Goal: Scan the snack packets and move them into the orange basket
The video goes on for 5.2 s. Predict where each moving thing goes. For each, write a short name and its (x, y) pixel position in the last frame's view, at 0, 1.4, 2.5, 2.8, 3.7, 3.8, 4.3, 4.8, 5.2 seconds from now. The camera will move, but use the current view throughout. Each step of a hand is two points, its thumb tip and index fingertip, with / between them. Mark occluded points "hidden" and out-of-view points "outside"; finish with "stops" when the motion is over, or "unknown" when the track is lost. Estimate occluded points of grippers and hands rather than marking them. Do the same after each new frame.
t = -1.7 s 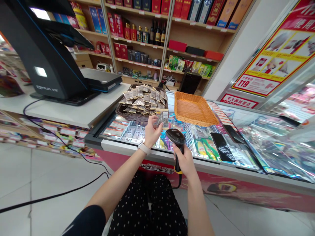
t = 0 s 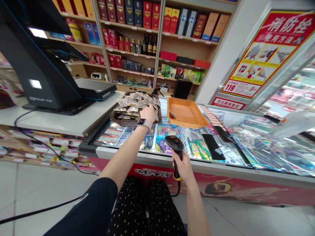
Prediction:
black and yellow barcode scanner: (175, 146) (171, 146) (171, 147) (172, 147) (185, 150) (184, 149) (175, 148) stops
small clear snack packet: hidden (158, 126) (158, 126) (157, 126) (175, 116) stops
small clear snack packet: hidden hidden hidden hidden hidden hidden hidden (149, 114) (157, 123)
left hand: (154, 111)/(152, 110) (158, 130)/(153, 130) (157, 130)/(152, 130) (157, 130)/(151, 129) (176, 116)/(173, 114) (173, 117)/(171, 115) (147, 115)/(147, 115) (150, 116)/(149, 114) (152, 125)/(151, 125)
right hand: (171, 150)/(172, 156) (167, 152)/(166, 153) (167, 153)/(165, 154) (169, 153)/(167, 154) (181, 154)/(179, 156) (180, 154)/(178, 156) (172, 153)/(169, 156) stops

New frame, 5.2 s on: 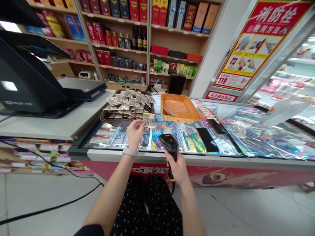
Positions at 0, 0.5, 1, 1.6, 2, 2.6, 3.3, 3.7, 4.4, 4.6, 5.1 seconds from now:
black and yellow barcode scanner: (169, 145) (163, 141) (163, 141) (174, 143) (177, 144) (168, 144) (169, 145) (169, 144) (162, 146) stops
small clear snack packet: (149, 120) (150, 121) (150, 122) (171, 106) (174, 114) stops
small clear snack packet: hidden hidden hidden hidden hidden hidden hidden (141, 109) (149, 127) stops
left hand: (145, 123)/(144, 123) (149, 128)/(143, 126) (149, 128)/(146, 129) (169, 103)/(169, 105) (173, 111)/(169, 114) (135, 111)/(132, 113) (138, 103)/(133, 106) (138, 110)/(132, 116) (148, 129)/(143, 135) stops
right hand: (165, 151)/(164, 152) (160, 147)/(159, 148) (159, 147)/(158, 147) (170, 149)/(168, 150) (173, 149)/(172, 151) (165, 150)/(163, 153) (166, 152)/(164, 153) (166, 151)/(163, 151) (159, 152)/(158, 154) stops

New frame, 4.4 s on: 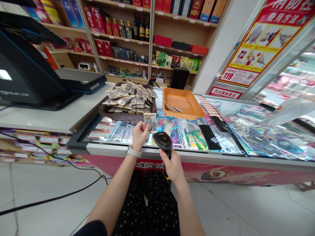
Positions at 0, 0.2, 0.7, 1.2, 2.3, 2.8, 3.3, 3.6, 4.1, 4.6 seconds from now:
black and yellow barcode scanner: (163, 143) (163, 143) (165, 142) (180, 143) (166, 142) (169, 142) (168, 144) (164, 144) (164, 144) (174, 141)
small clear snack packet: (150, 122) (151, 122) (151, 122) (184, 101) (183, 110) stops
small clear snack packet: hidden hidden hidden hidden (126, 100) (132, 100) (151, 119) (151, 120) (152, 121) (162, 103)
left hand: (149, 125)/(144, 131) (149, 125)/(144, 131) (149, 125)/(144, 129) (180, 101)/(182, 99) (132, 102)/(121, 104) (136, 108)/(126, 100) (156, 123)/(153, 124) (154, 125)/(153, 124) (155, 125)/(153, 123) (164, 106)/(162, 108)
right hand: (160, 149)/(159, 151) (160, 149)/(159, 151) (161, 148)/(160, 151) (176, 148)/(172, 150) (163, 149)/(160, 152) (165, 149)/(162, 151) (164, 150)/(163, 152) (162, 150)/(160, 152) (161, 150)/(159, 149) (171, 147)/(168, 147)

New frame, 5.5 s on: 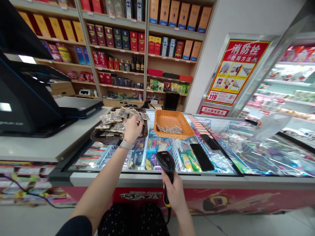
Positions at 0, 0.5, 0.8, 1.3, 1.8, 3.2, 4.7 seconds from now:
black and yellow barcode scanner: (166, 164) (160, 167) (160, 167) (164, 167) (162, 168) (174, 168) (158, 168)
small clear snack packet: hidden hidden (128, 123) (152, 144) (151, 147) hidden hidden
left hand: (141, 122)/(140, 118) (135, 125)/(124, 120) (127, 124)/(123, 118) (153, 148)/(153, 145) (152, 150)/(151, 147) unknown
right hand: (163, 171)/(160, 172) (156, 174)/(154, 176) (156, 173)/(155, 175) (160, 173)/(159, 171) (159, 174)/(158, 175) (171, 172)/(168, 173) (154, 175)/(152, 177)

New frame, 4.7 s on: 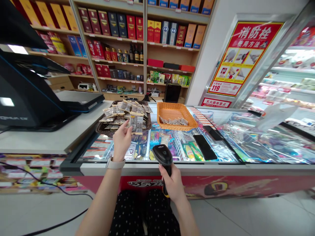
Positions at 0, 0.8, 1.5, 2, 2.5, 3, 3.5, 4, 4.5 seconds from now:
black and yellow barcode scanner: (163, 157) (166, 159) (167, 158) (173, 159) (179, 159) (165, 159) (164, 160) stops
small clear snack packet: (136, 123) (155, 139) (155, 138) (175, 116) (183, 120) hidden hidden hidden hidden
small clear snack packet: hidden hidden hidden hidden hidden (110, 112) (108, 113) (109, 122) (150, 138)
left hand: (132, 127)/(128, 121) (153, 144)/(150, 141) (153, 144)/(150, 141) (173, 119)/(174, 116) (185, 124)/(186, 121) (114, 116)/(108, 112) (113, 121)/(103, 114) (116, 132)/(104, 119) (153, 141)/(151, 139)
right hand: (160, 164)/(158, 165) (163, 166)/(161, 164) (163, 165)/(162, 163) (171, 163)/(168, 163) (177, 163)/(173, 163) (162, 165)/(160, 166) (160, 167)/(158, 168) stops

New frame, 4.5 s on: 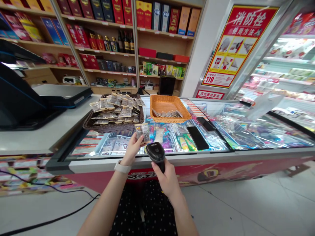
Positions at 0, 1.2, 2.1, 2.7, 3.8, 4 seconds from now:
black and yellow barcode scanner: (157, 155) (157, 153) (165, 152) (158, 154) (155, 155) (155, 155)
small clear snack packet: hidden hidden hidden (96, 106) (142, 132) (143, 133)
left hand: (146, 135)/(144, 133) (146, 136)/(145, 134) (146, 117)/(144, 110) (99, 109)/(95, 115) (140, 138)/(138, 145) (141, 138)/(138, 145)
right hand: (154, 162)/(152, 160) (155, 160)/(153, 159) (163, 157)/(160, 156) (155, 161)/(153, 162) (153, 163)/(151, 162) (151, 163)/(150, 160)

